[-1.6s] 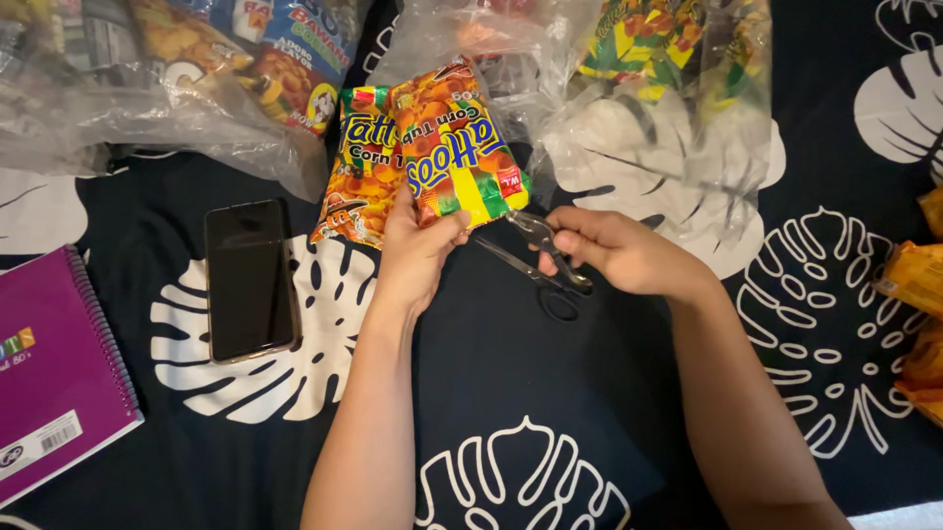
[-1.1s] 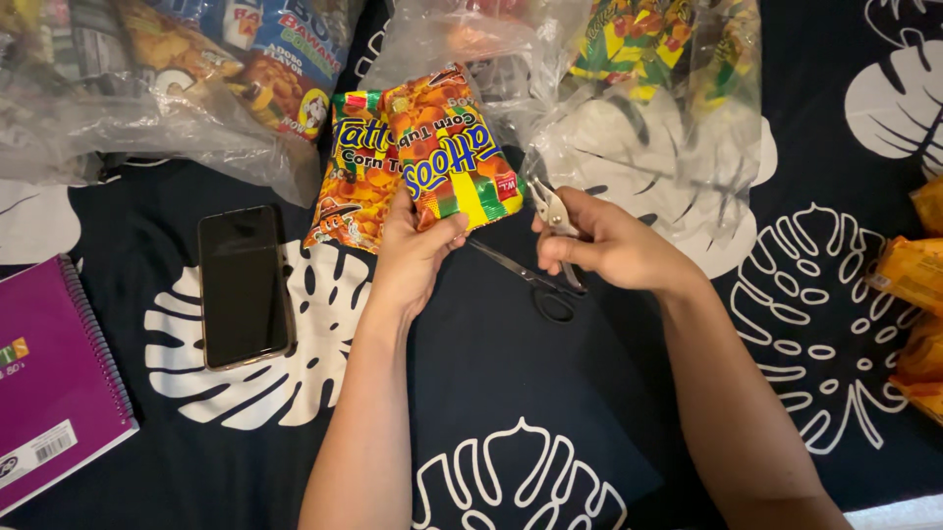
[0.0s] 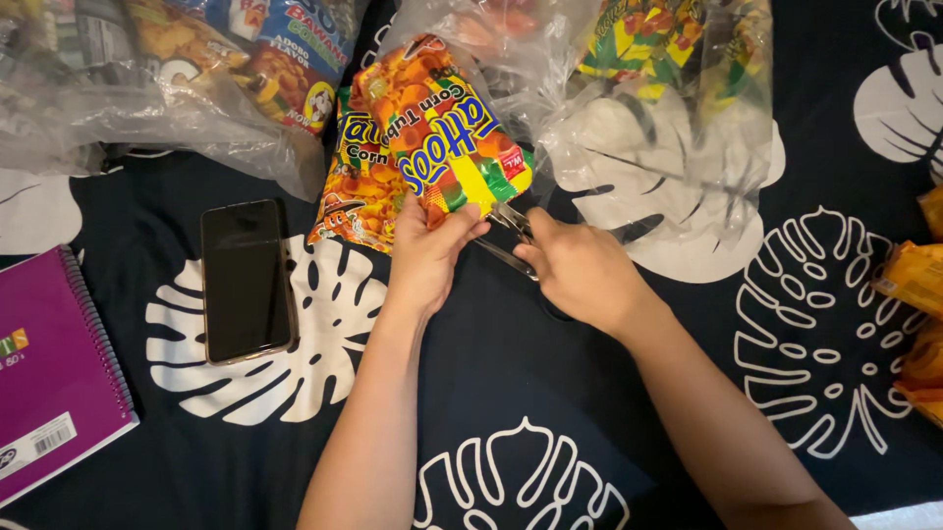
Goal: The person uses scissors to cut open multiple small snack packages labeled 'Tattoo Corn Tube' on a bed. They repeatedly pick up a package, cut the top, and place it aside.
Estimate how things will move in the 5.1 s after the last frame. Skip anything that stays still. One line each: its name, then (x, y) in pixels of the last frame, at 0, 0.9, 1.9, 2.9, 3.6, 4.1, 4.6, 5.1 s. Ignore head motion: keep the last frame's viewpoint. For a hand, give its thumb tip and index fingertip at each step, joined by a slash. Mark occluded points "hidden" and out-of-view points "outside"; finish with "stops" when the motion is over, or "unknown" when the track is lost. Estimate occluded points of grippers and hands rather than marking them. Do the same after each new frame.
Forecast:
metal hole punch: (519, 227) (527, 230) (524, 228) (551, 245) (574, 249) stops
Tattoos corn tube snack packet: (446, 132) (444, 134) (448, 136) (445, 138) (459, 134) (470, 142) (455, 156) (451, 148)
left hand: (473, 206)/(459, 179) (477, 208)/(464, 182) (482, 218)/(469, 185) (469, 213)/(455, 181) (484, 213)/(471, 176) (493, 223)/(479, 184) (495, 225)/(478, 190) (489, 221)/(470, 182)
right hand: (520, 249)/(543, 239) (495, 266)/(526, 242) (534, 241)/(517, 209) (553, 267)/(567, 245) (512, 223)/(504, 198) (510, 225)/(501, 211) (502, 230)/(493, 220) (546, 190)/(528, 196)

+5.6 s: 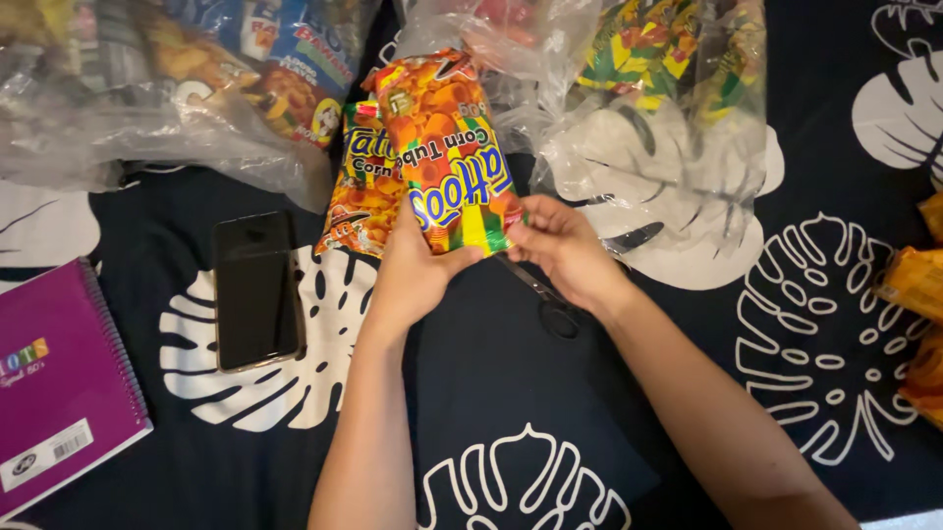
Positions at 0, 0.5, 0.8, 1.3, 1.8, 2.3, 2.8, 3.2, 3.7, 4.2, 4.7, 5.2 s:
Tattoos corn tube snack packet: (446, 152) (370, 171) (351, 177) (333, 178) (319, 162) (359, 138) (307, 204) stops
Tattoos corn tube snack packet: hidden hidden hidden hidden hidden hidden hidden hidden (688, 74) (621, 134) (561, 178) (432, 156)
left hand: (479, 252)/(445, 189) (361, 217)/(312, 174) (360, 224)/(309, 189) (366, 229)/(306, 192) (373, 212)/(340, 148) (393, 205)/(365, 159) (594, 246)/(570, 179) (584, 237)/(546, 168) (578, 232)/(547, 169) (560, 237)/(549, 171) (458, 212)/(480, 191) (452, 207)/(418, 168)
right hand: (515, 228)/(507, 215) (417, 242)/(422, 225) (417, 191)/(418, 183) (411, 197)/(403, 176) (401, 219)/(388, 167) (427, 233)/(412, 174) (633, 198)/(628, 178) (635, 122)/(638, 101) (646, 136)/(655, 122) (573, 188)/(592, 194) (576, 220)/(627, 233) (515, 205)/(534, 167)

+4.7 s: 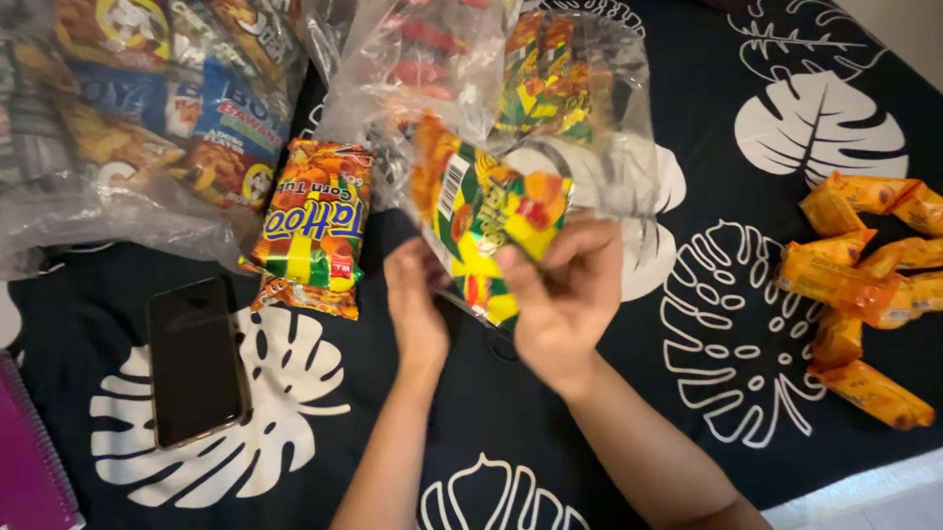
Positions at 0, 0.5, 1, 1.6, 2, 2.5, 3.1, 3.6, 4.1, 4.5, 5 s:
metal hole punch: (523, 285) (523, 285) (523, 285) (523, 285) (498, 286) hidden hidden (494, 280) (482, 276) (448, 263) (445, 262)
Tattoos corn tube snack packet: (486, 218) (371, 207) (361, 226) (320, 221) (312, 214) (351, 215) (365, 218) (346, 211) (336, 210) (317, 201) (308, 199)
left hand: (404, 255)/(425, 232) (395, 251)/(360, 218) (365, 254)/(395, 240) (371, 271)/(359, 238) (386, 274)/(369, 246) (412, 284)/(405, 259) (414, 285)/(397, 243) (388, 268)/(364, 234) (379, 260)/(350, 227) (370, 257)/(336, 224) (365, 254)/(330, 226)
right hand: (506, 254)/(550, 261) (454, 244)/(468, 207) (448, 295)/(437, 283) (457, 255)/(451, 240) (499, 290)/(499, 272) (448, 257)/(433, 256) (460, 248)/(443, 246) (493, 308)/(505, 273) (493, 295)/(499, 273) (449, 296)/(452, 244) (447, 285)/(433, 262)

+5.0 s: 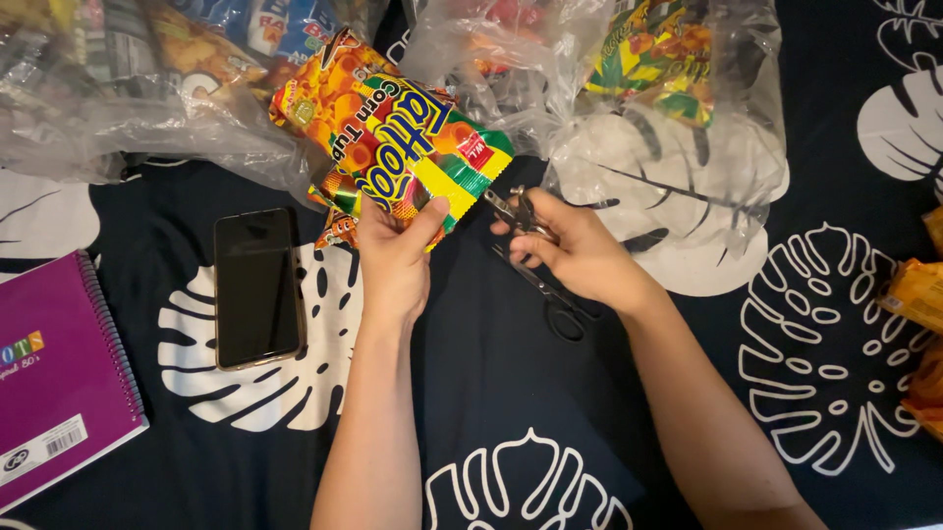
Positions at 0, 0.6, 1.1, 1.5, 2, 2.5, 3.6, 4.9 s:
metal hole punch: (522, 218) (519, 211) (506, 222) (500, 222) (505, 226) (503, 233) (504, 231) (531, 200)
left hand: (440, 198)/(408, 164) (448, 202)/(410, 165) (454, 204)/(417, 164) (456, 204)/(419, 166) (456, 204)/(419, 165) (462, 207)/(425, 167) (466, 209)/(430, 169) (227, 219)/(233, 189)
right hand: (517, 244)/(505, 217) (512, 237)/(508, 210) (503, 246)/(520, 231) (498, 251)/(510, 228) (494, 248)/(496, 217) (478, 274)/(523, 263) (506, 247)/(506, 219) (536, 219)/(548, 206)

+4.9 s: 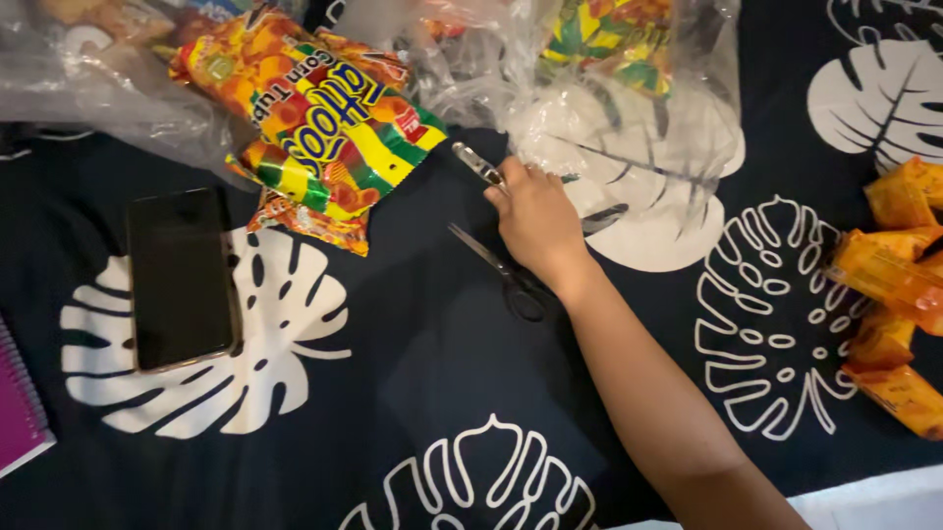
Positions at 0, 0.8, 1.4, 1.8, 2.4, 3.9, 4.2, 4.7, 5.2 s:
metal hole punch: (486, 171) (514, 218) stops
Tattoos corn tube snack packet: hidden (640, 41) (652, 57) (552, 172) (470, 191) (473, 97) (472, 98) (466, 90) (431, 75)
left hand: (109, 197)/(119, 158) (119, 113)/(175, 44) (490, 158)/(499, 138) (478, 169)/(488, 169) (478, 229)/(463, 172) (491, 190)/(471, 142) (485, 184)/(468, 135) (479, 182)/(460, 133) (468, 169)/(432, 114)
right hand: (492, 191)/(505, 177) (617, 115)/(650, 99) (625, 95)/(658, 73) (559, 225)/(566, 236) (507, 157)/(518, 148) (518, 167)/(511, 159) (530, 185)/(523, 152) (508, 251)/(522, 215) (516, 248)/(525, 218)

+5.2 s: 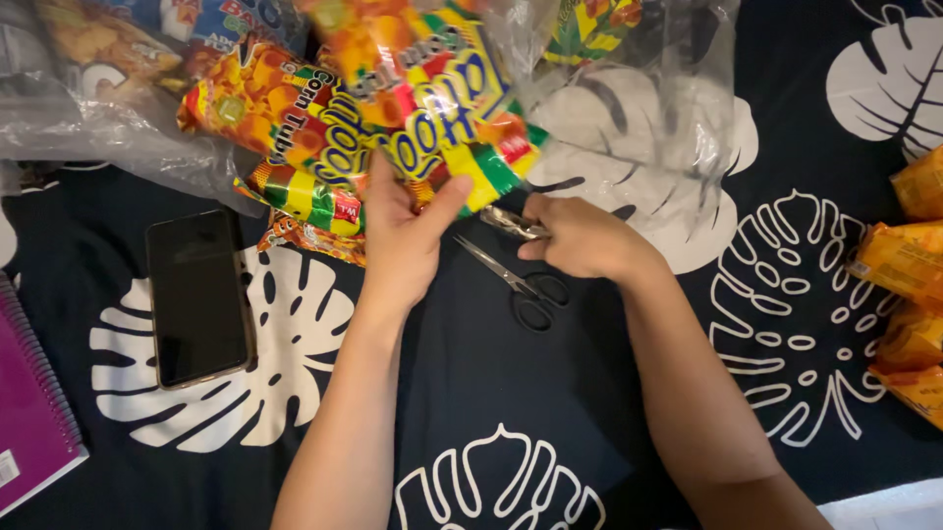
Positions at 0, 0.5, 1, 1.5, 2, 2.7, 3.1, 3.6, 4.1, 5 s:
metal hole punch: (516, 225) (501, 190) (501, 182) (488, 184) (480, 192) (475, 192) (486, 203) (487, 205) (488, 200) (503, 245)
Tattoos corn tube snack packet: (424, 91) (357, 80) (359, 84) (354, 83) (363, 78) (368, 84) (392, 89) (396, 89) (401, 92) (411, 88)
left hand: (466, 180)/(430, 128) (416, 163)/(366, 118) (407, 167)/(353, 121) (409, 165)/(347, 121) (418, 167)/(361, 122) (424, 170)/(362, 126) (440, 175)/(374, 127) (446, 177)/(385, 130) (445, 178)/(385, 130) (461, 180)/(416, 130)
right hand: (521, 254)/(530, 224) (489, 221)/(502, 202) (492, 209)/(508, 204) (487, 210)/(510, 194) (480, 214)/(497, 194) (476, 218)/(493, 199) (459, 245)/(509, 232) (467, 232)/(502, 231) (496, 220)/(483, 191) (490, 209)/(485, 159)

